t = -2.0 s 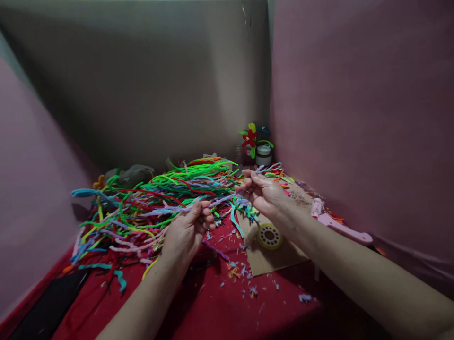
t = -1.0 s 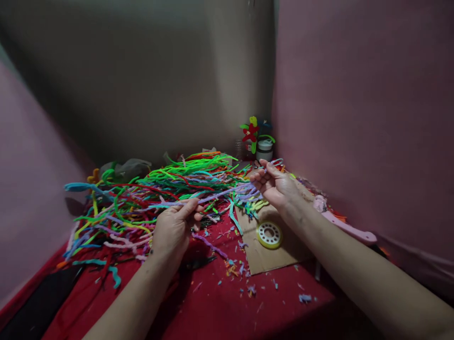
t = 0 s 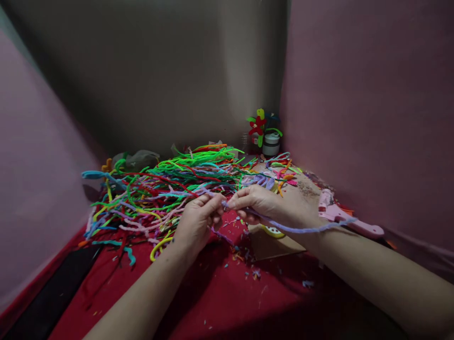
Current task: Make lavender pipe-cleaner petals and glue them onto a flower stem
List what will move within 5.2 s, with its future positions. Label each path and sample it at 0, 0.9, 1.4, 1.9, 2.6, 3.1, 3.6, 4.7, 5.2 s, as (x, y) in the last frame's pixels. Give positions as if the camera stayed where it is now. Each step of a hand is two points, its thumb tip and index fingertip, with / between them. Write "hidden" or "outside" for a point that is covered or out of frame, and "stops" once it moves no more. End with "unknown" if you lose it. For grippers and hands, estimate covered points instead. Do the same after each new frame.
long lavender pipe cleaner: (273, 223) (272, 252) (275, 254) (276, 252) (279, 252) (281, 257) (292, 265) (277, 252) (247, 274)
scissors with yellow and orange handles: (201, 248) (201, 248) (201, 248) (200, 242) (199, 235) (207, 235) hidden (177, 253) (177, 253)
short lavender pipe-cleaner offcut: hidden hidden hidden hidden (217, 192) (219, 197) (225, 229) (213, 243) hidden
left hand: (222, 194)/(223, 200) (231, 204)/(226, 209) (224, 215)/(221, 218) unknown
right hand: (229, 207)/(236, 211) (235, 206)/(231, 210) (231, 206)/(237, 210) (235, 209)/(238, 209) (234, 211)/(236, 212) (232, 218)/(238, 219) (227, 220)/(236, 225) (238, 205)/(242, 210) (241, 199)/(242, 202)

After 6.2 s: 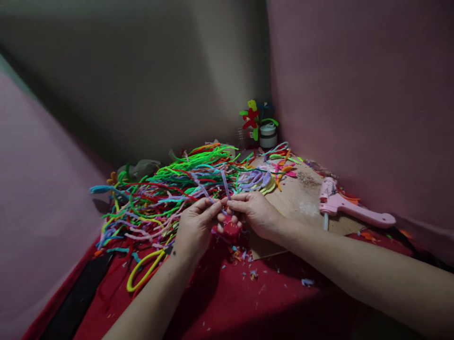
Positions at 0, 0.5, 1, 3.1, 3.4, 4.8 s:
scissors with yellow and orange handles: (152, 265) (152, 265) (152, 265) hidden (164, 264) (199, 244)
right hand: (225, 204)/(225, 208) (224, 212)/(224, 220) (221, 214)/(218, 221) (230, 217)/(233, 219) (232, 217)/(237, 218) (231, 221)/(242, 219)

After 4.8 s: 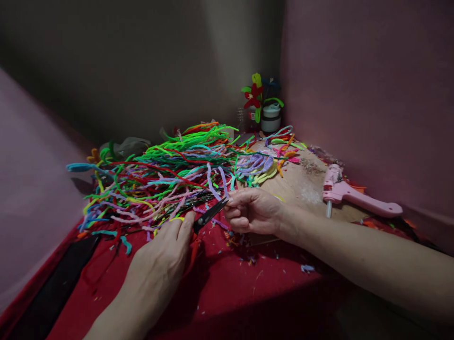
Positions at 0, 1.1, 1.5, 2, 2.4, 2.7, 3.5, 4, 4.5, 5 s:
long lavender pipe cleaner: (219, 192) (212, 202) (212, 195) (205, 191) (197, 190) (197, 189) (206, 185) (212, 194) stops
scissors with yellow and orange handles: (193, 230) (146, 271) (129, 270) stops
left hand: (176, 239)/(191, 215) (176, 246)/(172, 240) (225, 209)/(225, 205) (219, 203)/(221, 205) (217, 200)/(217, 205) (219, 201)/(216, 205) (219, 193)/(218, 192) (217, 191)/(215, 196) (219, 193)/(211, 205) (213, 203)/(221, 199)
right hand: (229, 207)/(242, 204) (220, 221)/(233, 219) (225, 225)/(228, 222) (216, 212)/(225, 214) (218, 211)/(222, 212) (217, 213)/(224, 208) (220, 210)/(225, 210) (219, 205)/(221, 211) (221, 204)/(223, 209) (224, 205)/(225, 207)

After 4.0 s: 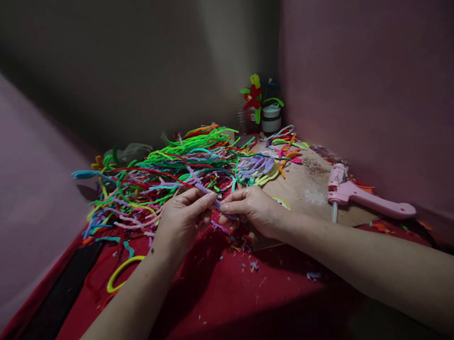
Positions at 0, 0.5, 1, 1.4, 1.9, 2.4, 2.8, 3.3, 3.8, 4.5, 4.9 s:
long lavender pipe cleaner: (211, 198) (214, 197) (213, 197) (211, 209) (204, 204) (209, 199) (206, 200) (214, 208) (217, 212) (218, 206) (221, 205)
left hand: (217, 196)/(215, 200) (219, 197)/(211, 210) (213, 207)/(221, 203) (220, 221)/(216, 227) (205, 208)/(202, 196) (206, 205)/(207, 214) (206, 204)/(204, 208) (212, 212)/(209, 221) (213, 211)/(214, 217) (218, 209)/(214, 213) (222, 207)/(219, 209)
right hand: (219, 210)/(222, 216) (221, 208)/(224, 214) (224, 209)/(225, 212) (219, 218)/(224, 227) (213, 200)/(216, 208) (212, 214)/(216, 224) (215, 212)/(221, 222) (223, 193)/(213, 187) (219, 216)/(217, 223) (221, 211)/(224, 220) (221, 211)/(223, 219)

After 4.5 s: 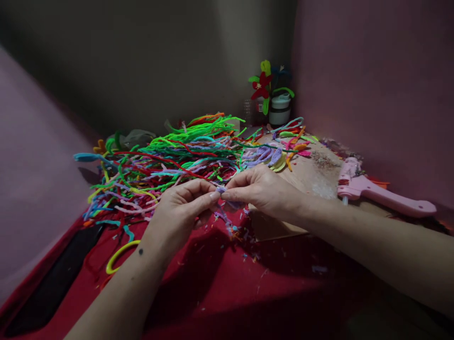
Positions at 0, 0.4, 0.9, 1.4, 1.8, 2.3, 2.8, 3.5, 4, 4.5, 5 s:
long lavender pipe cleaner: (221, 192) (224, 191) (223, 192) (227, 195) (228, 195) (223, 186) (231, 191) (230, 190) (231, 191) (233, 188) (232, 187)
left hand: (222, 194)/(217, 199) (225, 193)/(222, 195) (230, 198)/(221, 207) (230, 206)/(226, 208) (229, 208)/(228, 209) (226, 195)/(220, 199) (236, 204)/(232, 207) (235, 201)/(230, 202) (237, 204)/(229, 205) (240, 200)/(233, 199) (235, 198)/(235, 197)
right hand: (225, 197)/(228, 206) (225, 198)/(226, 206) (226, 196)/(224, 197) (234, 203)/(226, 203) (225, 197)/(229, 200) (230, 187)/(232, 192) (232, 191)/(236, 194) (229, 192)/(233, 195) (229, 186)/(232, 191) (231, 183)/(235, 189) (231, 179)/(235, 186)

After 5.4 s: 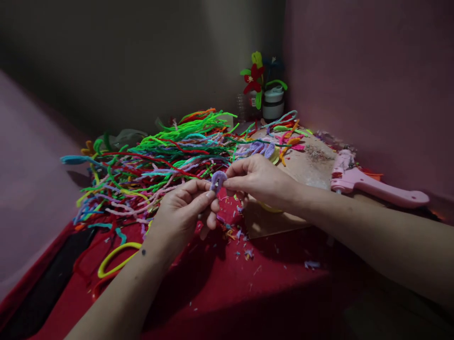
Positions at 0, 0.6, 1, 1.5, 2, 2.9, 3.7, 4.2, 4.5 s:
long lavender pipe cleaner: (218, 180) (214, 182) (219, 182) (220, 180) (221, 182) (218, 195) (220, 200) (218, 195) (215, 190)
left hand: (218, 194)/(217, 193) (219, 196)/(216, 196) (225, 197)/(219, 194) (223, 196)/(220, 196) (224, 201)/(226, 201) (218, 197)/(215, 199) (218, 198)/(216, 201) (219, 196)/(217, 199) (222, 194)/(218, 197)
right hand: (225, 186)/(227, 193) (217, 186)/(220, 190) (221, 192)/(228, 196) (213, 190)/(221, 199) (211, 195)/(219, 199) (218, 206)/(225, 215) (221, 208)/(224, 212) (221, 203)/(225, 208) (223, 198)/(222, 207)

